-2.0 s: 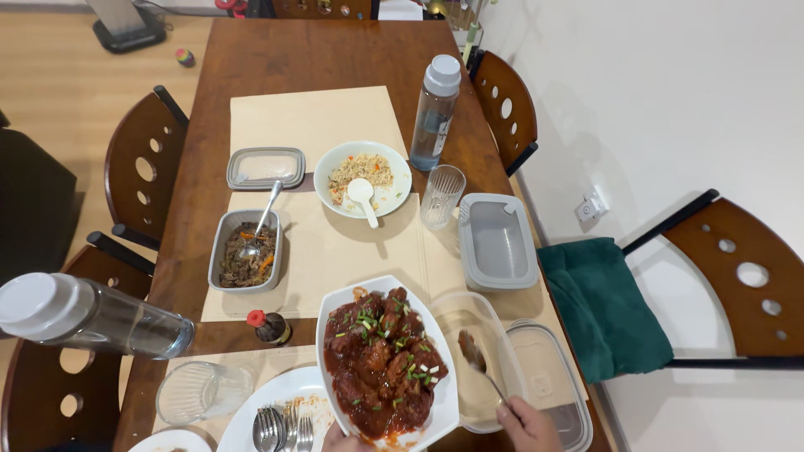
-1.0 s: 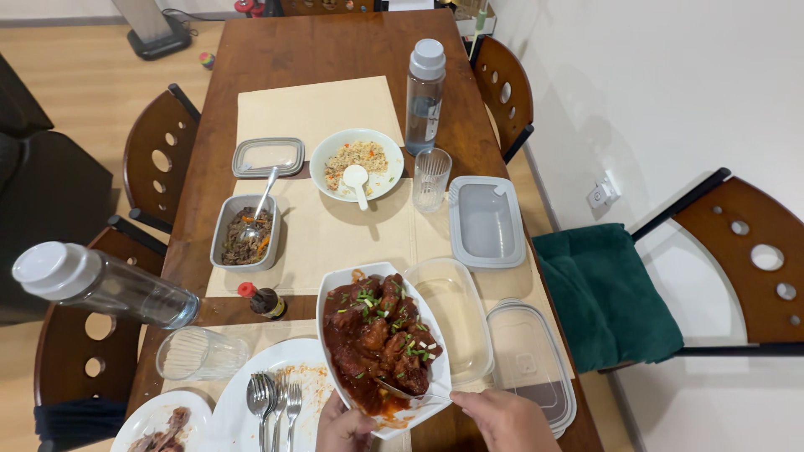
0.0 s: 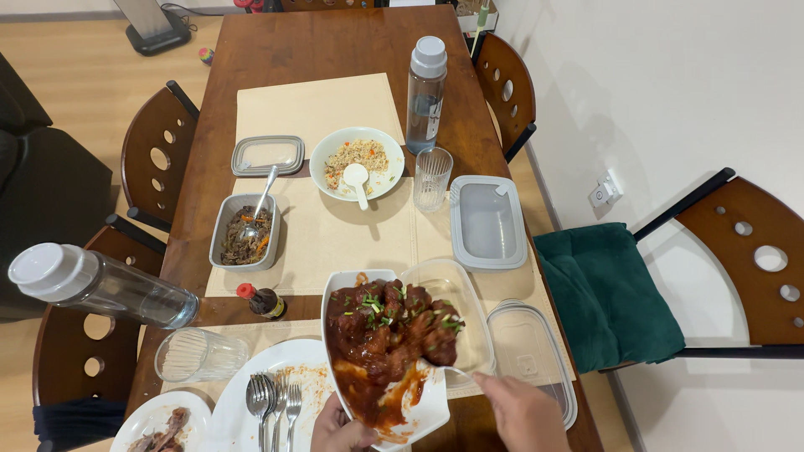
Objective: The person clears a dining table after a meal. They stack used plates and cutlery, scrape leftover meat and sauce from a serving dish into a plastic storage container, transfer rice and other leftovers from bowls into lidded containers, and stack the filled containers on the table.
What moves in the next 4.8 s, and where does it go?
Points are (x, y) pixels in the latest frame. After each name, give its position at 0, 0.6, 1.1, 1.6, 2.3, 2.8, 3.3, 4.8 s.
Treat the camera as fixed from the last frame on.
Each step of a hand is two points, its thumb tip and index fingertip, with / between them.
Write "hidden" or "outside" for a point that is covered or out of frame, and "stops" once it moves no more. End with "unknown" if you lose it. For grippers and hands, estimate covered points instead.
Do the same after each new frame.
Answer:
white serving dish: (384, 359) (387, 365) (394, 366) (382, 370) (408, 372) (408, 372) (397, 369) (396, 369)
metal serving spoon: (446, 367) (462, 340) (452, 350) (476, 319) (408, 368) (422, 364) (436, 357) (453, 326)
pieces of meat in red sauce: (392, 330) (395, 325) (403, 325) (391, 328) (412, 327) (412, 325) (410, 321) (407, 311)
left hand: (364, 434)/(366, 387) (363, 434)/(366, 391) (366, 434)/(369, 397) (358, 437)/(359, 398) (373, 434)/(382, 401) (371, 435)/(379, 398) (366, 435)/(370, 398) (363, 432)/(371, 394)
right hand: (497, 396)/(476, 370) (502, 370)/(491, 356) (497, 380)/(483, 359) (510, 359)/(498, 344) (470, 395)/(448, 371) (480, 390)/(461, 369) (491, 384)/(472, 362) (472, 358)/(469, 363)

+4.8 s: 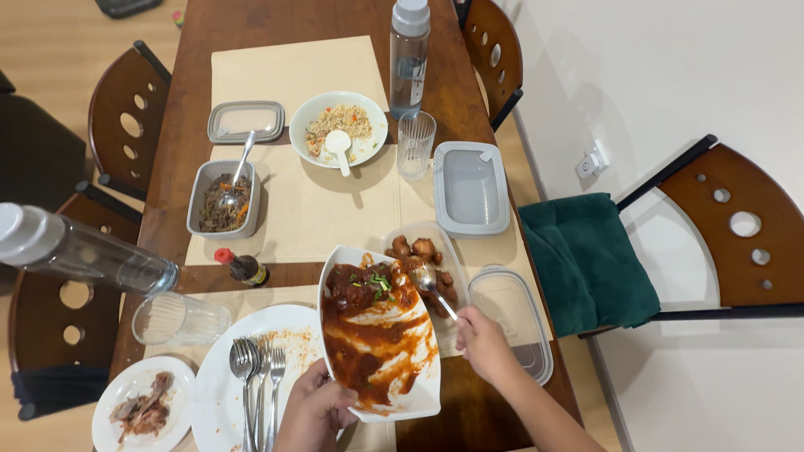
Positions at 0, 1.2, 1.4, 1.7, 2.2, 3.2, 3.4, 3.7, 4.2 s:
white serving dish: (379, 333) (381, 310) (379, 318) (370, 329) (356, 325) (370, 314) (376, 304) (375, 290) (377, 304)
metal serving spoon: (437, 293) (389, 288) (410, 293) (426, 304) (442, 306) (368, 291) (400, 282) (398, 335) (406, 298)
pieces of meat in red sauce: (389, 276) (401, 278) (414, 275) (423, 279) stops
left hand: (347, 391)/(355, 357) (351, 347)/(357, 333) (350, 356)/(355, 344) (340, 369)/(347, 353) (325, 367)/(333, 351) (341, 355)/(352, 338) (342, 338)/(353, 322) (329, 313)/(349, 305) (328, 323)/(349, 320)
right hand: (455, 322)/(452, 327) (424, 318)/(422, 312) (444, 318)/(439, 312) (457, 328)/(451, 323) (473, 331)/(470, 329) (416, 319)/(412, 312) (435, 313)/(427, 307) (441, 340)/(431, 332) (447, 325)/(435, 320)

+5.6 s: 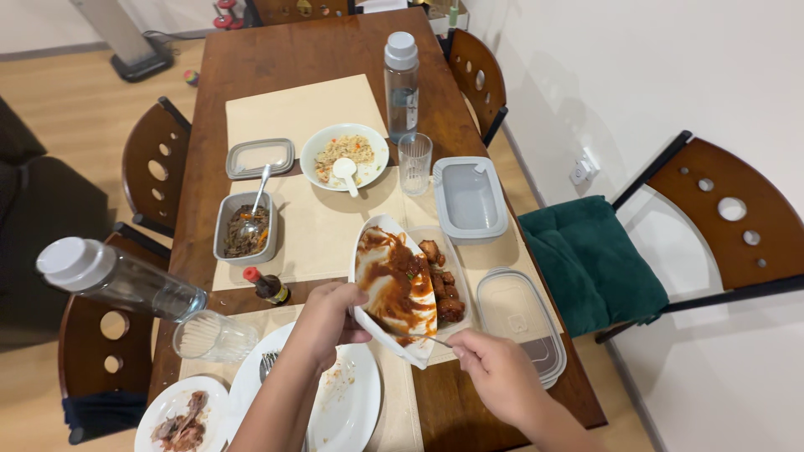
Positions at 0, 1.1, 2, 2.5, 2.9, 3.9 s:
white serving dish: (393, 289) (389, 297) (387, 301) (387, 303) (382, 304) (387, 310)
metal serving spoon: (415, 335) (425, 297) (432, 293) (436, 292) (401, 307) (420, 283)
right hand: (461, 346)/(454, 337) (450, 319)/(444, 316) (472, 317)/(465, 311) (461, 316)/(456, 314) (434, 334)/(428, 333) (452, 306)/(447, 307)

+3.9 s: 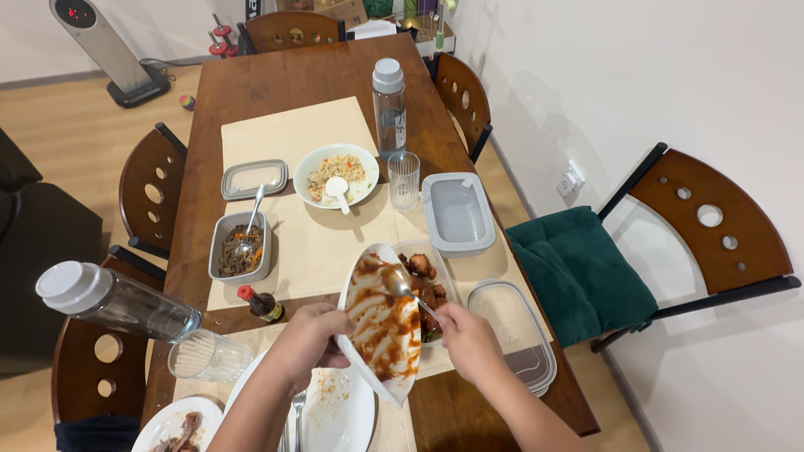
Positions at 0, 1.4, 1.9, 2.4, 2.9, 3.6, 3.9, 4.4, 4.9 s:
white serving dish: (379, 324) (372, 303) (376, 318) (356, 336) (362, 332) (391, 303) (389, 280) (359, 294) (355, 325)
metal serving spoon: (412, 296) (430, 334) (405, 315) (436, 306) (425, 302) (431, 298) (415, 281) (442, 306) (435, 307)
left hand: (349, 322)/(356, 327) (340, 307)/(343, 313) (341, 319)/(348, 325) (310, 345)/(327, 347) (318, 352)/(337, 349) (362, 295)/(377, 303) (373, 253)/(381, 267) (330, 280)/(338, 291) (330, 380)/(343, 346)
right hand: (444, 319)/(439, 320) (457, 350)/(446, 341) (450, 339)/(441, 330) (465, 327)/(460, 322) (459, 319)/(454, 312) (455, 298)/(451, 294) (450, 294)/(446, 291) (474, 318)/(469, 315) (473, 327)/(471, 320)

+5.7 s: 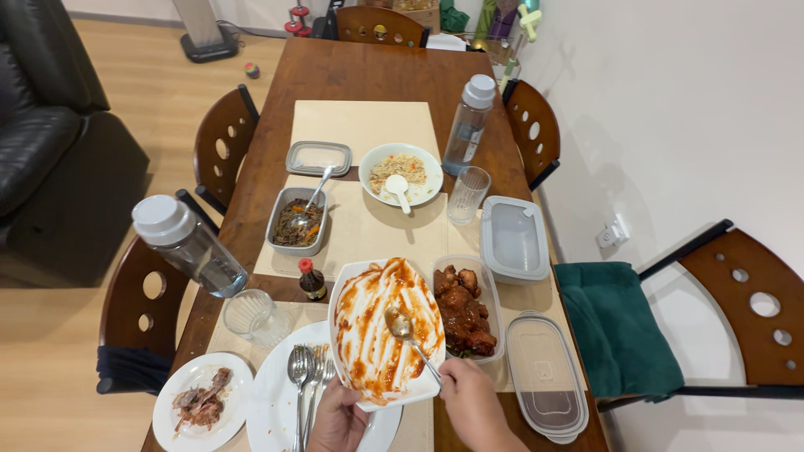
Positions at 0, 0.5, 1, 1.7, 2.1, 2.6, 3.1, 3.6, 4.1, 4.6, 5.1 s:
white serving dish: (386, 331) (388, 342) (406, 360) (390, 380) (352, 396) (318, 381) stops
metal serving spoon: (415, 344) (411, 357) (424, 374) (407, 395) (365, 416) (353, 395) (353, 395) (353, 395) (353, 395) (353, 395) hidden
pieces of meat in red sauce: (464, 311) (464, 311) (464, 311) (464, 311) (464, 311) (464, 311) (464, 311) (464, 311) (454, 311) (463, 318) (432, 299)
clear plastic container: (466, 309) (466, 309) (466, 309) (466, 309) (466, 309) (466, 309) (466, 309) (466, 309) (454, 311) (464, 319) (432, 301)
clear oblong lid: (546, 377) (546, 377) (546, 377) (546, 377) (546, 377) (546, 377) (546, 377) (503, 320) (453, 304) (464, 317) (432, 298)
bunch of metal spoons and forks: (309, 383) (309, 383) (311, 387) (308, 388) (316, 408) (320, 401) (302, 393) stops
left hand: (356, 393)/(366, 356) (350, 408)/(363, 363) (329, 416)/(292, 419) (314, 426)/(303, 428) (323, 444)/(314, 440) (341, 409)/(323, 415) (431, 338)/(422, 343) (462, 333)/(455, 321) (424, 297)/(424, 298) (441, 311)/(431, 314) (409, 290)/(397, 292)
right hand: (446, 376)/(444, 373) (438, 379)/(421, 376) (449, 396)/(435, 387) (433, 414)/(421, 403) (392, 430)/(381, 423) (477, 390)/(480, 387) (568, 392)/(572, 390) (506, 369)/(520, 348) (484, 319)/(489, 302) (493, 333)/(498, 322) (460, 314)/(461, 310)

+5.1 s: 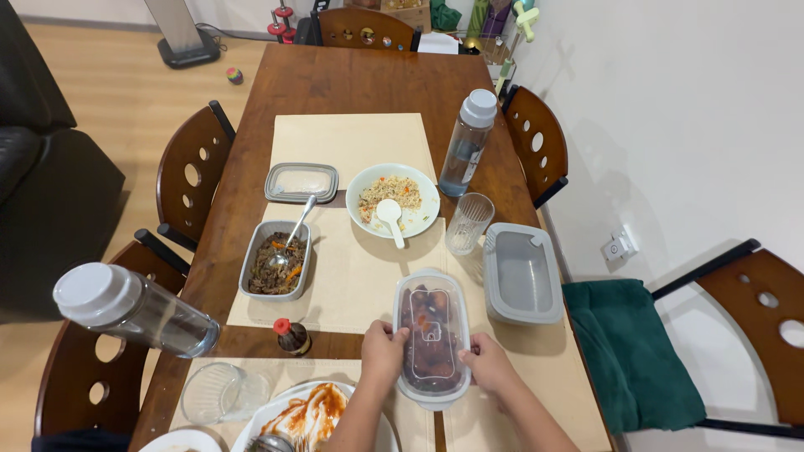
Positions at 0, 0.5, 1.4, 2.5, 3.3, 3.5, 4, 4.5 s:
pieces of meat in red sauce: (431, 338) (434, 344) (429, 340) (401, 300) stops
clear plastic container: (431, 340) (434, 343) (430, 340) (409, 292) stops
clear oblong lid: (431, 336) (432, 337) (430, 333) (411, 288) stops
grey rectangular container: (521, 275) (521, 275) (521, 275) (484, 312) (478, 313) (478, 314) (478, 324) (477, 315)
grey-rimmed transparent lid: (523, 272) (523, 272) (523, 272) (487, 308) (559, 307) (541, 321) stops
white bowl of fried rice: (392, 201) (392, 201) (392, 201) (392, 201) (392, 201) (392, 201) (386, 206) (370, 195)
white plastic rice spoon: (391, 218) (391, 218) (391, 218) (391, 218) (391, 218) (391, 218) (381, 212) (368, 202)
left hand: (405, 329)/(392, 330) (409, 286)/(398, 289) (398, 333)/(389, 346) (457, 352)/(437, 334) (447, 350)/(446, 329) (448, 341)/(441, 337) (350, 226)/(346, 237) (347, 219)/(331, 204)
right hand: (463, 353)/(463, 346) (452, 284)/(457, 291) (456, 345)/(463, 355) (467, 361)/(471, 330) (582, 332)/(577, 326) (557, 355)/(561, 365) (527, 352)/(538, 348) (516, 338)/(521, 342)

